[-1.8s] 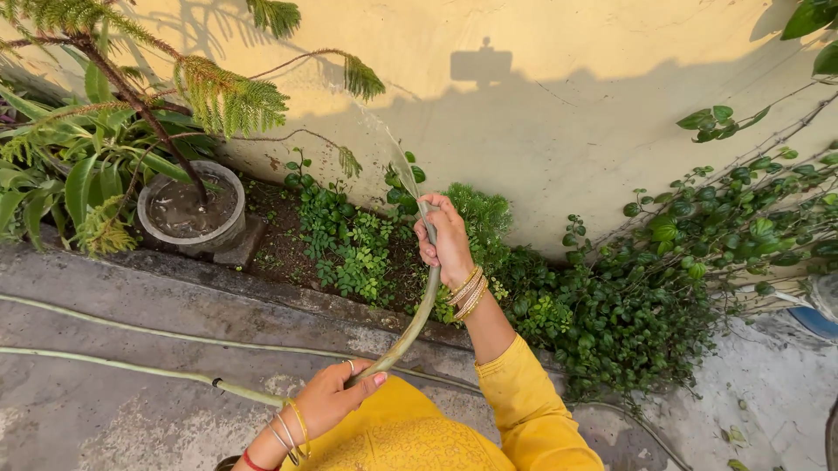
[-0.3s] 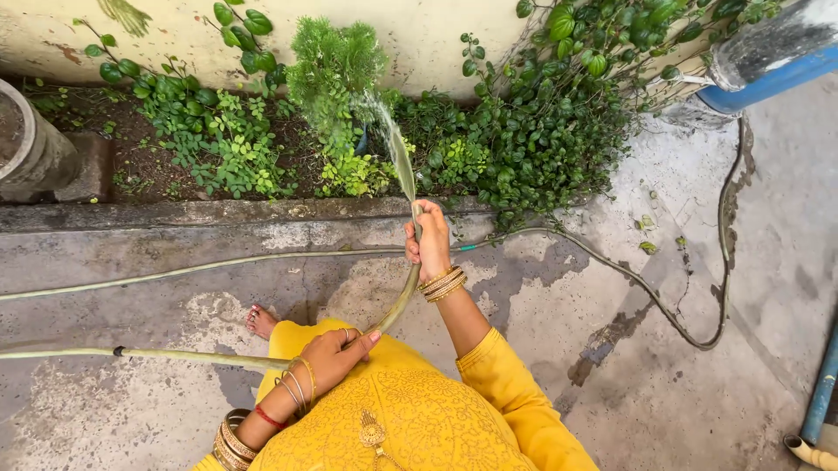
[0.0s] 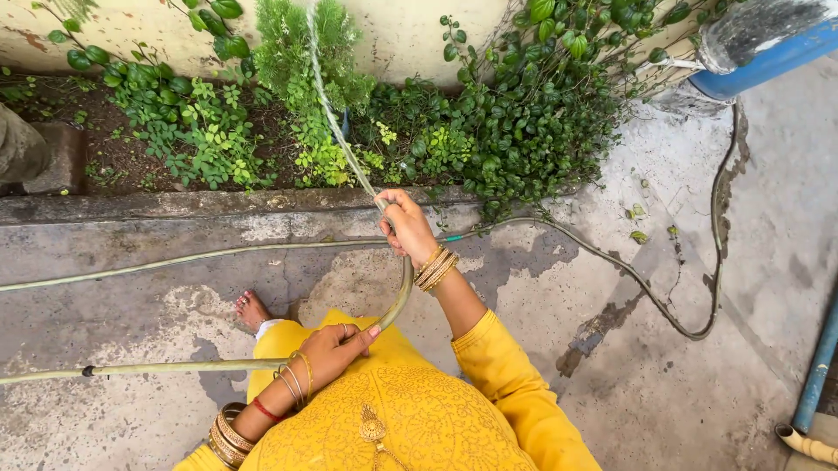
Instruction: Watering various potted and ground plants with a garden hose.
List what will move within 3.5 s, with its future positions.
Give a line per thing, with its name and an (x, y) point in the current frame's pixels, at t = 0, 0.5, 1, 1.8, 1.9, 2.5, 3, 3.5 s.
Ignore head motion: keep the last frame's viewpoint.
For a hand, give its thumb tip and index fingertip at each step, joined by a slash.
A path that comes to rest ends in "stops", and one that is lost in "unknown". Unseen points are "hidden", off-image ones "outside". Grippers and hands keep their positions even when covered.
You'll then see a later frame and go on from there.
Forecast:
pale green garden hose: (399, 302) (429, 305) (432, 309) (537, 281) (552, 280) (641, 271) (721, 258) (780, 228)
left hand: (372, 331)/(358, 354) (402, 333)/(384, 356) (402, 333)/(384, 357) (512, 294)/(486, 313) (524, 294)/(497, 313) (616, 281)/(582, 290) (716, 282)/(684, 281) (755, 247)/(744, 243)
right hand: (392, 207)/(383, 196) (428, 232)/(420, 224) (448, 232)/(443, 224) (575, 210)/(573, 201) (582, 213)/(579, 204) (661, 204)/(655, 195) (723, 178)/(714, 169) (788, 155)/(778, 148)

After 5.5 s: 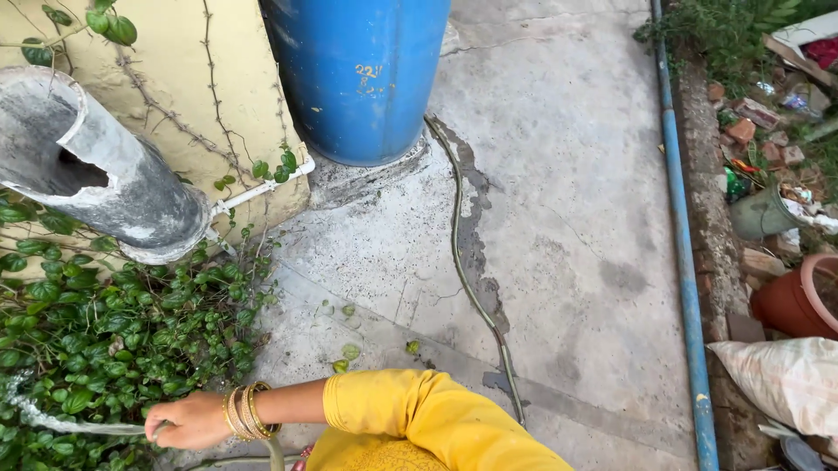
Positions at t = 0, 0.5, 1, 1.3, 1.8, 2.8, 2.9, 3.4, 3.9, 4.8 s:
pale green garden hose: (275, 453) (295, 417) (308, 426) (294, 444) outside (300, 450) (306, 446) (316, 456) outside outside
right hand: (157, 445)/(148, 441) (180, 408)/(173, 407) (202, 401)/(193, 401) (187, 415)/(178, 413) (159, 441)/(151, 435) (229, 418)/(220, 420) (240, 416)/(231, 416) (250, 434)/(241, 438) outside outside

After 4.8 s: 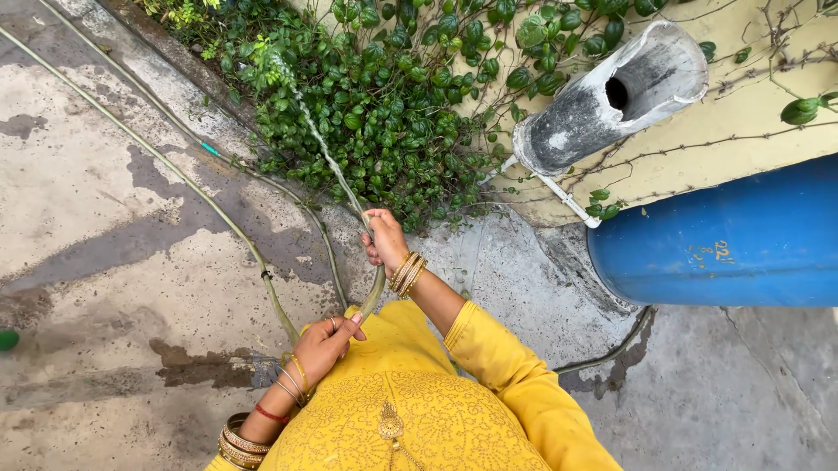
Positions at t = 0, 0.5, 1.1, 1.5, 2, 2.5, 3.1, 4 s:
pale green garden hose: (376, 290) (353, 241) (361, 148) (320, 114) (258, 100) (227, 78) (201, 15) (192, 9)
left hand: (354, 320)/(359, 342) (342, 277)/(354, 297) (356, 188)/(369, 208) (313, 153)/(328, 177) (250, 139)/(267, 164) (217, 110)/(236, 139) (192, 47)/(213, 81) (171, 24)/(187, 58)
right hand: (370, 222)/(364, 216) (328, 159)/(318, 151) (337, 56)/(327, 47) (294, 15)/(285, 5) (237, 2)/outside outside outside outside

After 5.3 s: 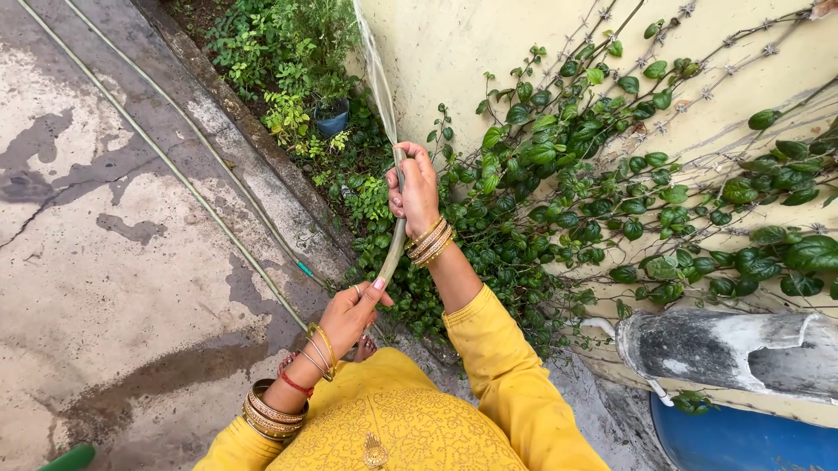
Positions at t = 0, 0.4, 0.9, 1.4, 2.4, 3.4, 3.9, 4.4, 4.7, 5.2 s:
pale green garden hose: (394, 254) (393, 260) (394, 264) (393, 274) (391, 281) (372, 297) (372, 333) (401, 397) (419, 427) outside
left hand: (379, 284)/(386, 309) (377, 289)/(384, 314) (378, 293)/(386, 318) (379, 299)/(385, 325) (379, 304)/(387, 329) (359, 318)/(362, 345) (354, 348)/(348, 377) (384, 415)/(366, 433) (404, 457)/(381, 455) outside
right hand: (402, 163)/(395, 150) (398, 172)/(392, 163) (398, 183)/(392, 173) (396, 201)/(391, 195) (392, 208)/(388, 204) (370, 228)/(363, 226) (397, 267)/(394, 260) (446, 334)/(444, 327) (452, 349)/(451, 339) (493, 390)/(491, 372)

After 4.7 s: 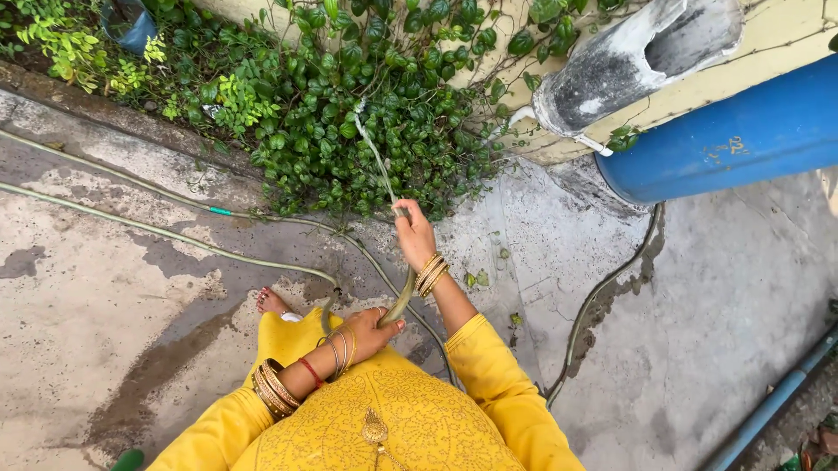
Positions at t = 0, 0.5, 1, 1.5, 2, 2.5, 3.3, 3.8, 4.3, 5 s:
pale green garden hose: (405, 296) (448, 312) (450, 329) (427, 332) (386, 314) (391, 316) (388, 318) (430, 289) (434, 287) (413, 312)
left hand: (404, 325)/(387, 334) (450, 344)/(443, 338) (458, 361)/(442, 357) (432, 359)/(414, 362) (396, 345)/(379, 345) (388, 328)/(383, 309) (374, 267)/(385, 262) (425, 288)/(428, 284) (427, 291)/(429, 292) (411, 321)/(406, 328)
right hand: (399, 216)/(394, 208) (451, 230)/(442, 216) (444, 248)/(440, 246) (421, 252)/(415, 249) (383, 223)/(377, 218) (391, 246)/(387, 240) (416, 230)/(411, 224) (448, 218)/(442, 210) (460, 225)/(455, 219) (424, 257)/(421, 253)

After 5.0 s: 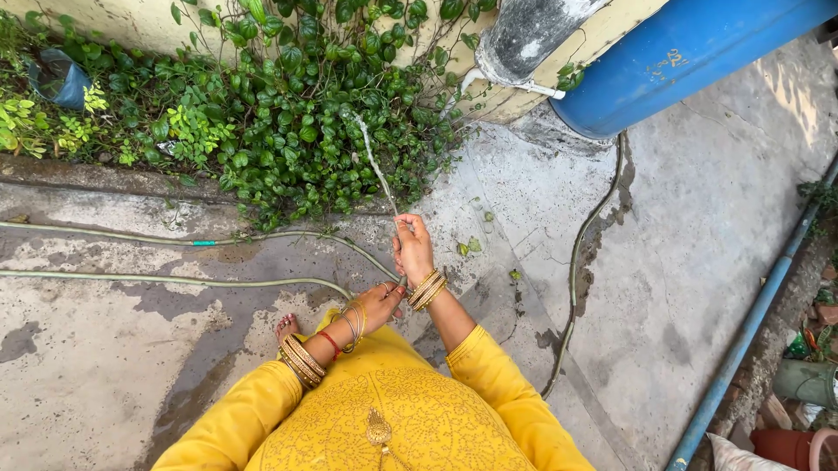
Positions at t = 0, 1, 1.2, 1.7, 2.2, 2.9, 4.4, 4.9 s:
pale green garden hose: (403, 280) (329, 299) (346, 304) (383, 311) (372, 304) (319, 295) (329, 304) (407, 324)
left hand: (403, 289)/(401, 298) (337, 310)/(337, 316) (352, 316)/(351, 318) (385, 327)/(382, 322) (374, 316)/(375, 305) (329, 309)/(325, 304) (338, 318)/(338, 309) (410, 342)/(408, 332)
right hand: (400, 223)/(397, 221) (304, 243)/(298, 244) (336, 246)/(332, 245) (391, 251)/(388, 248) (382, 236)/(377, 234) (289, 228)/(284, 229) (308, 240)/(303, 238) (406, 265)/(400, 261)

